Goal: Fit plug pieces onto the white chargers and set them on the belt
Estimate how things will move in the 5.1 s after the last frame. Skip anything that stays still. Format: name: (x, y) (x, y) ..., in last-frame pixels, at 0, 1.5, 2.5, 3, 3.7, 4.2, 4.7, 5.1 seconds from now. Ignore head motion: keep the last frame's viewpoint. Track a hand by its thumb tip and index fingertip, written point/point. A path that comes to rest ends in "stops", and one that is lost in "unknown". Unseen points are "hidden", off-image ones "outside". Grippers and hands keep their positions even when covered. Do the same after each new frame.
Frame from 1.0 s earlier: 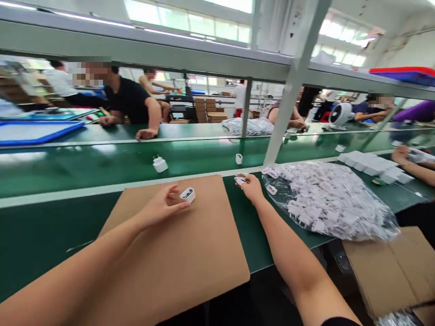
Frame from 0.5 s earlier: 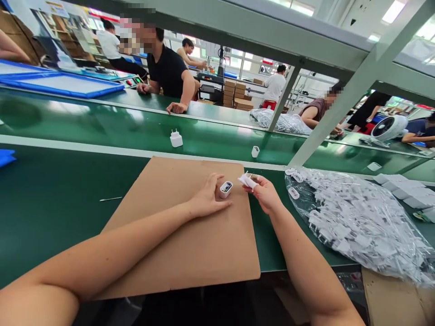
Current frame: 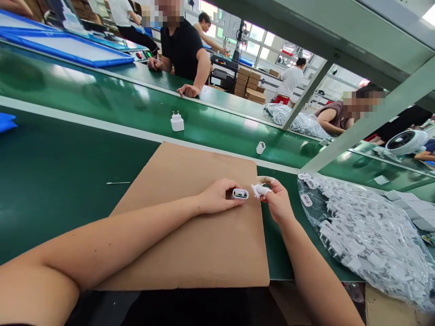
white charger body: (240, 194) (241, 194) (222, 139) (205, 134) stops
white plug piece: (258, 190) (246, 191) (226, 137) (205, 127) stops
white charger body: (261, 148) (261, 148) hidden hidden (227, 175) (237, 190) (242, 192) (243, 192)
white plug piece: hidden hidden hidden (268, 184) (266, 183) (251, 187) (240, 188) (240, 188)
left hand: (243, 204)/(242, 194) (243, 203)/(238, 200) (245, 148)/(235, 142) unknown
right hand: (257, 188)/(257, 180) (244, 194)/(236, 194) (299, 197)/(297, 191) (264, 188)/(268, 181) (263, 181)/(266, 172) (250, 189)/(249, 177) (246, 190)/(238, 182) (246, 193)/(235, 185)

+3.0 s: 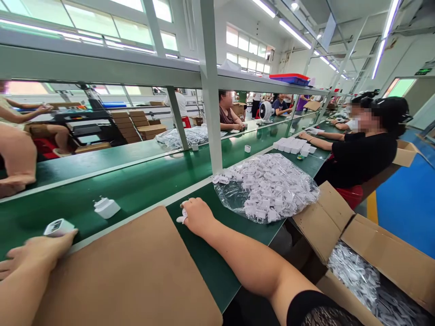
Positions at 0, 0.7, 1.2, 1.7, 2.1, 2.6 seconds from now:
white charger body: hidden (155, 231) (180, 234) (186, 230) (187, 228) (184, 232)
white plug piece: (184, 212) (173, 217) (147, 242) (127, 260) (132, 258) (141, 252)
right hand: (182, 219)/(182, 209) (163, 221)/(168, 207) (143, 248)/(142, 233) (137, 255)/(119, 257) (143, 255)/(121, 261) (153, 253)/(135, 262)

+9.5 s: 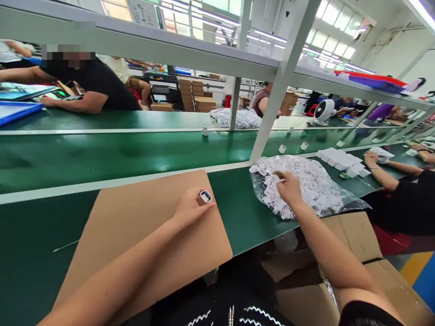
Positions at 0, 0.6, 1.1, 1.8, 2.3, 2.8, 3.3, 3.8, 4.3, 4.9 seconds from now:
white charger body: (205, 197) (195, 196) (192, 198) (193, 194) (190, 196) (189, 197) (197, 198) (190, 175) (169, 160) (159, 160)
white plug piece: hidden (245, 164) (194, 186) (198, 183) (186, 192) (188, 193) (199, 194) (191, 171) (168, 156) (155, 154)
white charger body: (283, 149) (283, 149) (283, 149) (283, 149) (283, 149) (283, 149) (283, 149) (283, 149) (283, 149) (223, 154)
left hand: (213, 202)/(208, 195) (204, 201)/(200, 196) (203, 208)/(202, 195) (202, 202)/(205, 190) (202, 202)/(201, 198) (202, 203)/(201, 201) (205, 202)/(205, 198) (194, 180)/(191, 174) (176, 163)/(164, 160) (230, 158)/(220, 154)
right hand: (279, 181)/(275, 175) (248, 164)/(248, 160) (202, 186)/(206, 182) (206, 187)/(208, 180) (199, 195)/(193, 189) (204, 194)/(198, 194) (203, 198)/(197, 193) (247, 170)/(251, 165) (253, 176)/(249, 173) (234, 178)/(233, 169)

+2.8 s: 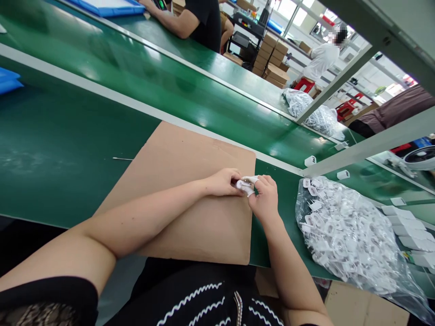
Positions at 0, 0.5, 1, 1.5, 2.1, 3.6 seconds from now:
white charger body: (241, 186) (250, 192) (249, 159) (232, 128) (229, 125) (229, 125)
white plug piece: (245, 184) (253, 189) (253, 156) (233, 124) (229, 118) (229, 118)
white charger body: (310, 161) (310, 161) (310, 161) (310, 161) (292, 153) (253, 192)
white plug piece: hidden hidden hidden hidden (292, 185) (257, 189)
left hand: (245, 195)/(243, 191) (249, 197)/(248, 190) (245, 164)/(243, 155) (234, 133)/(224, 125) (286, 158)/(278, 147) (254, 197)/(253, 192)
right hand: (251, 186)/(245, 182) (245, 188)/(243, 180) (301, 185)/(308, 181) (303, 194)/(300, 187) (286, 186)/(288, 175) (261, 190)/(253, 183)

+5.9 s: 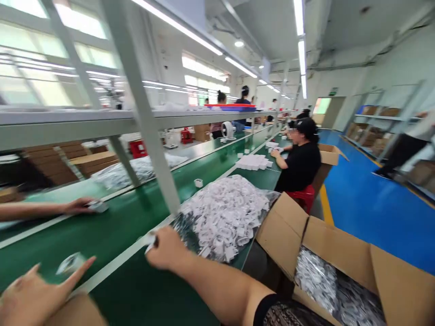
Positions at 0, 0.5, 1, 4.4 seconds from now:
white charger body: (71, 264) (69, 304) outside hidden
white plug piece: (151, 241) (130, 260) (99, 290) hidden

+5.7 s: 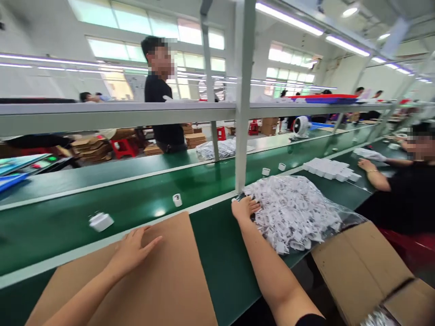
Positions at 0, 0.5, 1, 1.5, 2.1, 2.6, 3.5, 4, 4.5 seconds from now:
white charger body: (177, 200) (168, 202) (168, 222) (167, 251) (159, 248) stops
white plug piece: hidden hidden hidden (236, 199) (196, 224) (188, 235) (193, 232) (186, 232) (164, 243)
left hand: (156, 240)/(148, 233) (179, 202)/(168, 201) unknown
right hand: (236, 201)/(248, 199) (240, 205)/(247, 200) (242, 206)/(245, 199) (239, 203)/(236, 199) (191, 228)/(192, 219) (187, 231)/(188, 224) (190, 226)/(193, 226) (189, 236)/(187, 229) (165, 243)/(162, 239)

